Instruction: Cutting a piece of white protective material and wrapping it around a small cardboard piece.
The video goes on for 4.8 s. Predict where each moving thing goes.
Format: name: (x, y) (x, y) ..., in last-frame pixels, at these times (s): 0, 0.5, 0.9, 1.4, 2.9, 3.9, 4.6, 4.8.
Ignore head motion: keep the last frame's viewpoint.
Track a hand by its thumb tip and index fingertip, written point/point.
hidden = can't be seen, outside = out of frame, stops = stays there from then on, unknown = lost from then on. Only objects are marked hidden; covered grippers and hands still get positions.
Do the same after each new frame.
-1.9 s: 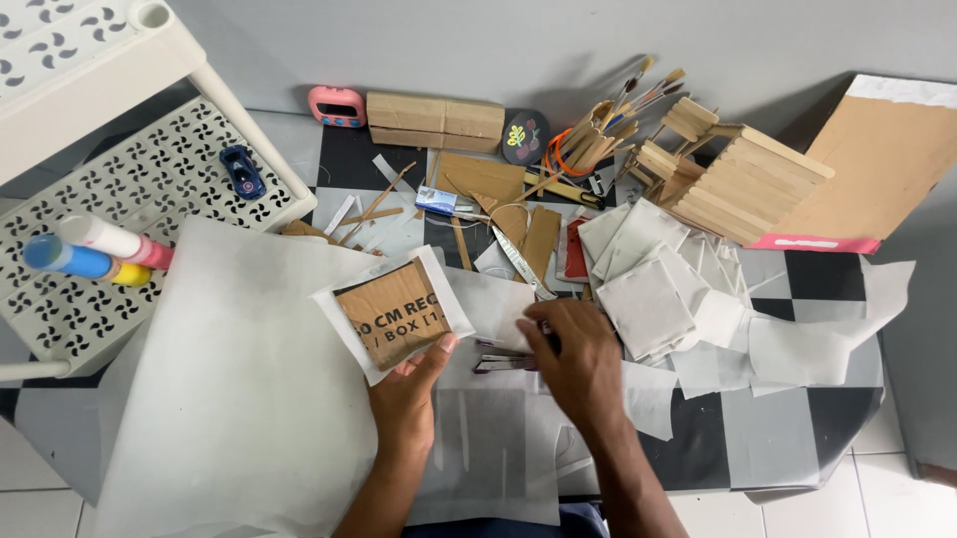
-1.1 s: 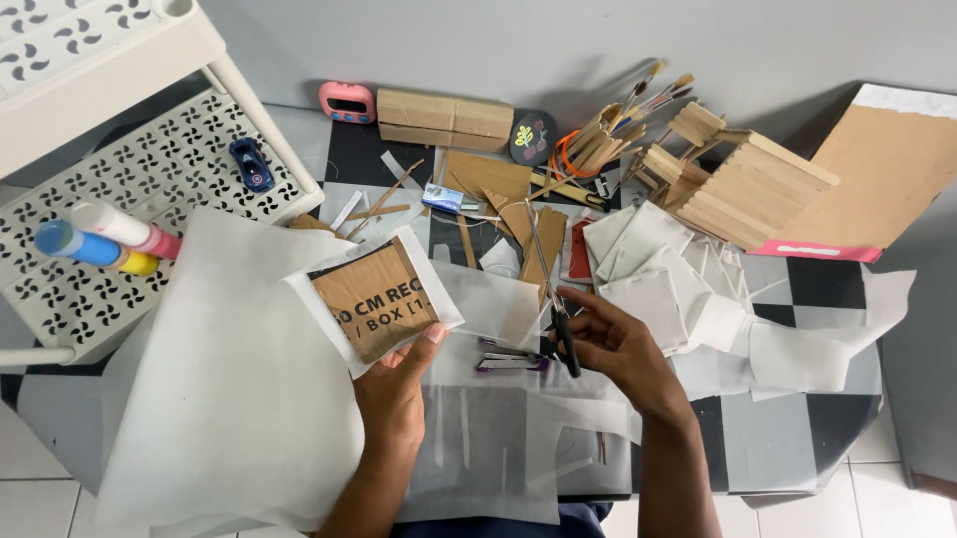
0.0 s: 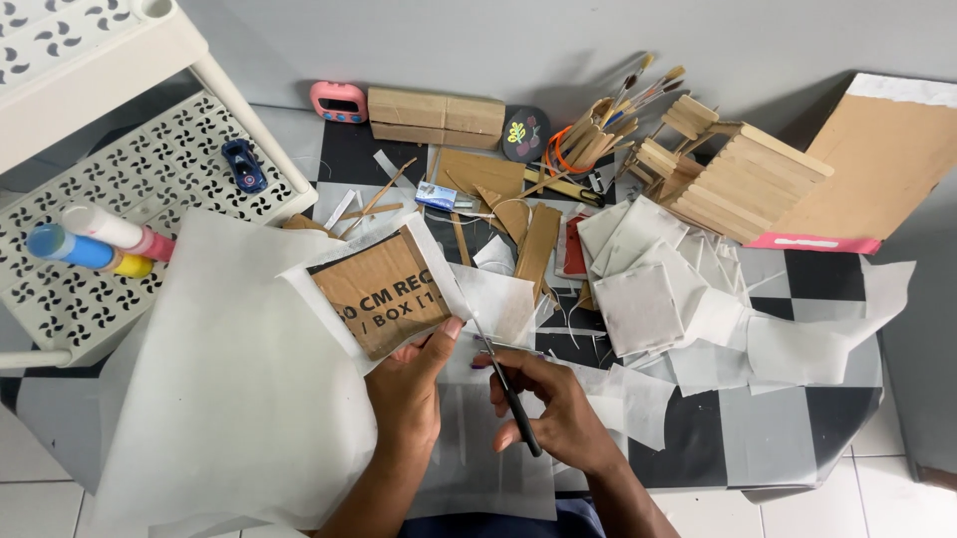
small printed cardboard square with white wrapping: (377, 293) (378, 293) (382, 294) (382, 296) (393, 304) (425, 312) (401, 308) (395, 304)
black-handled scissors: (498, 369) (497, 368) (496, 368) (495, 368) (500, 359) (510, 354) (555, 295) (522, 327)
left hand: (455, 322)/(419, 287) (457, 323)/(411, 283) (460, 326)/(425, 293) (460, 328)/(403, 284) (472, 332)/(424, 291) (493, 345)/(468, 319) (462, 337)/(448, 308) (460, 334)/(440, 305)
right hand: (497, 442)/(478, 362) (492, 437)/(476, 365) (502, 442)/(476, 366) (497, 438)/(475, 367) (498, 426)/(483, 363) (497, 414)/(493, 358) (533, 334)/(548, 298) (511, 380)/(513, 322)

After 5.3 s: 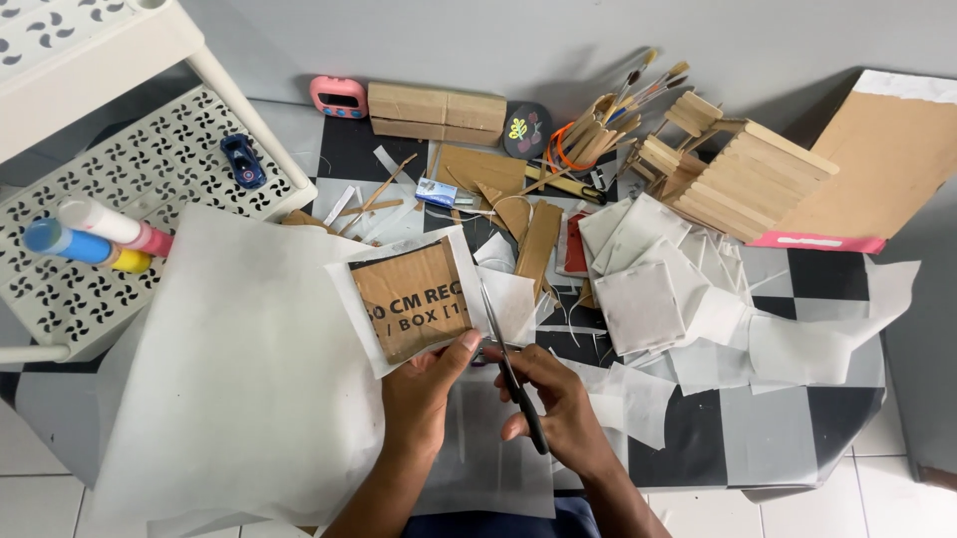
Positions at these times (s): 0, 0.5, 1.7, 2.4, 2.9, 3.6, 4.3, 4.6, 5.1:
small printed cardboard square with white wrapping: (410, 302) (431, 310) (436, 311) (417, 318) (406, 323) (405, 323) (403, 308) (408, 315) (401, 307)
black-handled scissors: (507, 363) (512, 354) (511, 353) (537, 305) (546, 285) stops
left hand: (472, 335)/(458, 311) (487, 346)/(475, 323) (491, 349)/(468, 318) (465, 361)/(438, 314) (446, 368)/(430, 328) (447, 358)/(444, 339) (449, 338)/(441, 324) stops
right hand: (509, 431)/(490, 347) (507, 422)/(495, 348) (505, 416)/(494, 369) (516, 362)/(540, 309) (556, 320)/(571, 289) (459, 360)/(463, 363) (467, 341)/(468, 341) (468, 334)/(474, 339) (462, 336)/(471, 330)

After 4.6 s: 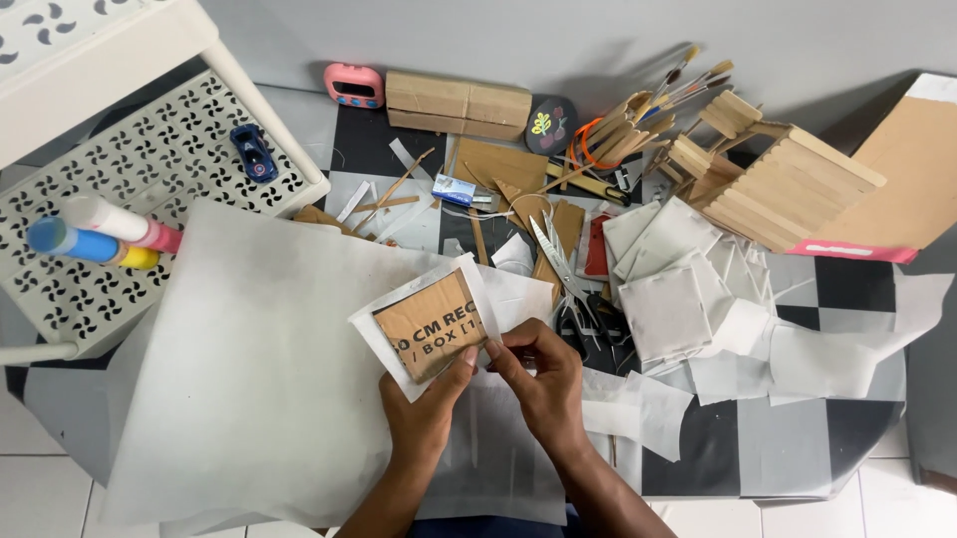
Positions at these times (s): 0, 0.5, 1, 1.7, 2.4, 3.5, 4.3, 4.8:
small printed cardboard square with white wrapping: (428, 324) (420, 317) (429, 322) (427, 315) (428, 304) (424, 310) (461, 300) (478, 297)
left hand: (473, 354)/(455, 331) (469, 348)/(455, 335) (485, 353)/(464, 328) (481, 345)/(461, 330) (469, 332)/(459, 309) (477, 337)/(477, 328) (478, 348)/(471, 362) (471, 354)/(476, 365)
right hand: (490, 347)/(495, 351) (484, 349)/(493, 343) (498, 347)/(499, 355) (504, 348)/(495, 348) (495, 340)/(495, 338) (489, 337)/(490, 341) (492, 367)/(492, 365) (495, 378)/(486, 372)

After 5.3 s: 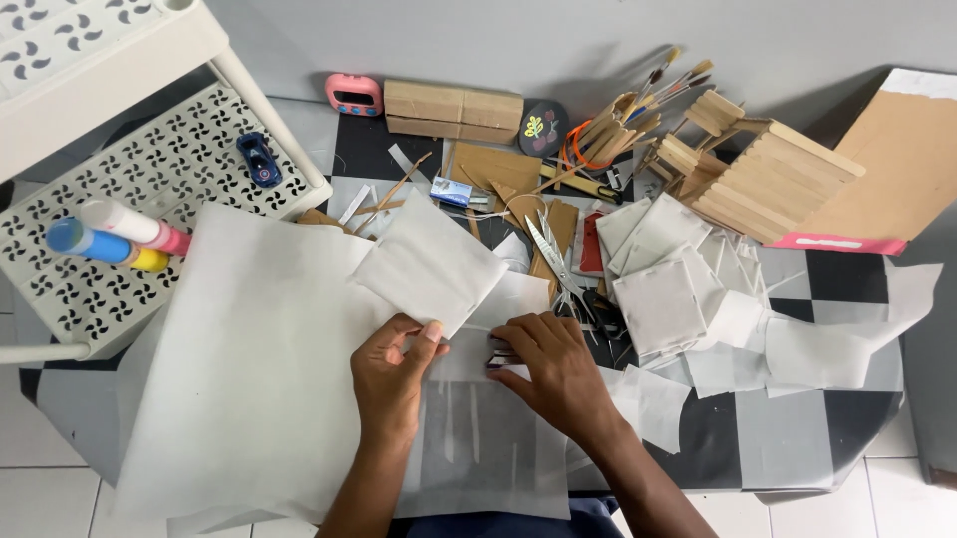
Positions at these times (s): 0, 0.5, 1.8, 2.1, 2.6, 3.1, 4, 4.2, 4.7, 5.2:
small printed cardboard square with white wrapping: (428, 266) (464, 288) (479, 313) (480, 313) (491, 289) (482, 291) (479, 313) (476, 308) (451, 295) (450, 294)
small purple stapler: (505, 353) (494, 361) (494, 376) (495, 377) (494, 348) (491, 346) (564, 363) (547, 380) (518, 383) hidden
left hand: (434, 326)/(441, 328) (468, 342)/(467, 351) (475, 364)/(469, 355) (475, 365)/(472, 354) (504, 366)/(491, 336) (476, 334)/(478, 315) (469, 335)/(463, 299) (470, 343)/(476, 315) (468, 326)/(474, 308) (469, 333)/(473, 306)
right hand: (490, 374)/(498, 335) (488, 380)/(492, 347) (491, 395)/(495, 364) (490, 395)/(495, 367) (498, 353)/(497, 335) (483, 352)/(487, 336) (523, 335)/(530, 331) (520, 342)/(515, 339) (501, 347)/(484, 351) (495, 347)/(480, 348)

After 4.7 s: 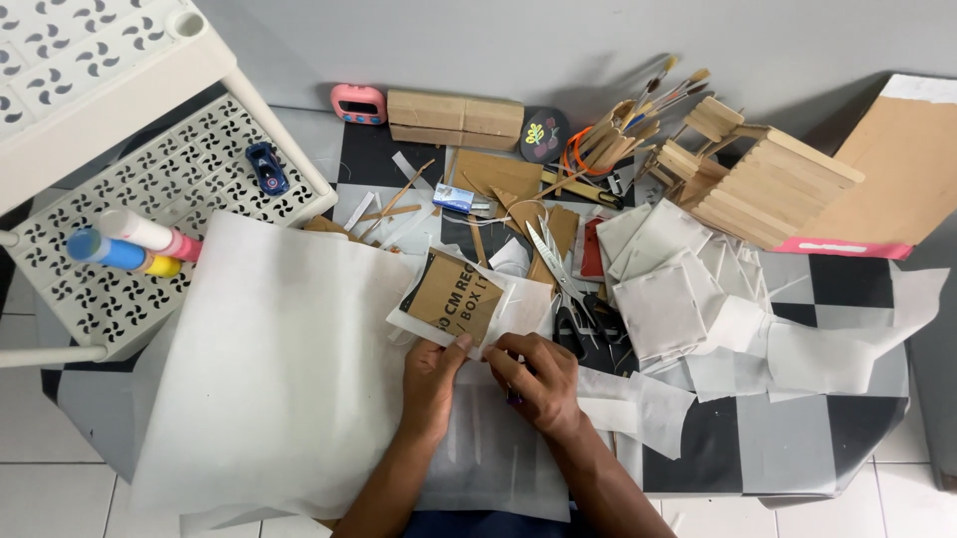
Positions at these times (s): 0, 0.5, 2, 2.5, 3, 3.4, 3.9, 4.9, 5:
small printed cardboard square with white wrapping: (452, 299) (450, 298) (440, 305) (439, 302) (434, 307) (429, 316) (431, 324) (491, 300) (492, 303)
small purple stapler: (516, 386) hidden hidden hidden (509, 365) (515, 358) (528, 343) (553, 391) (549, 403)
left hand: (468, 329)/(474, 312) (469, 336)/(474, 310) (481, 322)/(461, 291) (482, 319)/(453, 284) (476, 325)/(452, 293) (475, 321)/(460, 296) (477, 321)/(468, 303) (506, 353)/(515, 350) (506, 350)/(513, 351)
right hand: (499, 351)/(483, 355) (494, 350)/(479, 351) (489, 352)/(473, 355) (487, 344)/(479, 344) (482, 336)/(475, 336) (485, 334)/(482, 332) (487, 334)/(494, 325) (517, 349)/(525, 347) (515, 361)/(521, 353)

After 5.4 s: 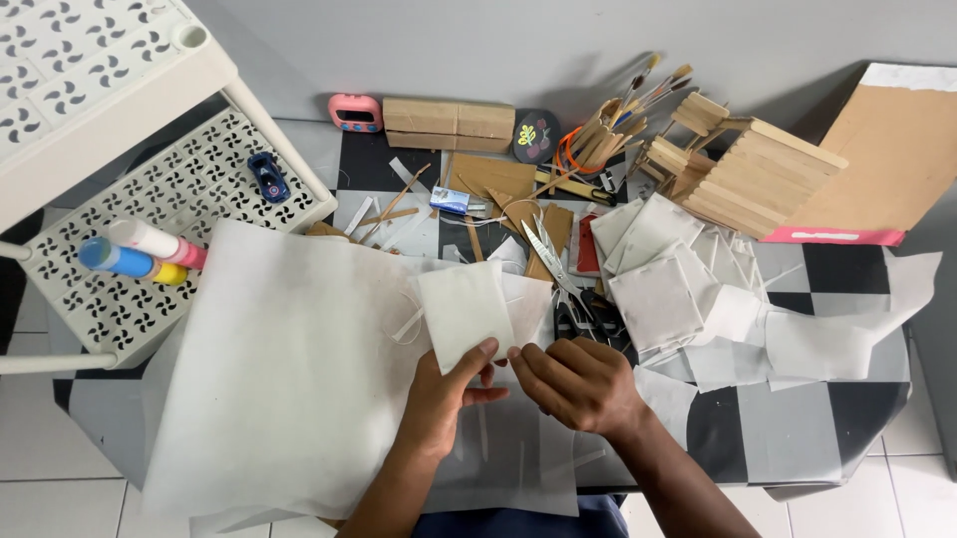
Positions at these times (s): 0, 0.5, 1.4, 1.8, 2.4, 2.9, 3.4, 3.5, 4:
small printed cardboard square with white wrapping: (465, 312) (458, 316) (448, 331) (438, 327) (432, 335) stops
small purple stapler: hidden hidden hidden (554, 337) (518, 348) (514, 355) stops
left hand: (491, 342)/(497, 342) (498, 353)/(493, 343) (491, 357)/(487, 324) (483, 346)/(469, 306) (481, 348)/(472, 312) (482, 356)/(472, 332) stops
right hand: (522, 354)/(514, 359) (524, 360)/(513, 360) (526, 356)/(517, 353) (519, 355)/(515, 321) (512, 376)/(509, 325) (506, 377)/(502, 334) stops

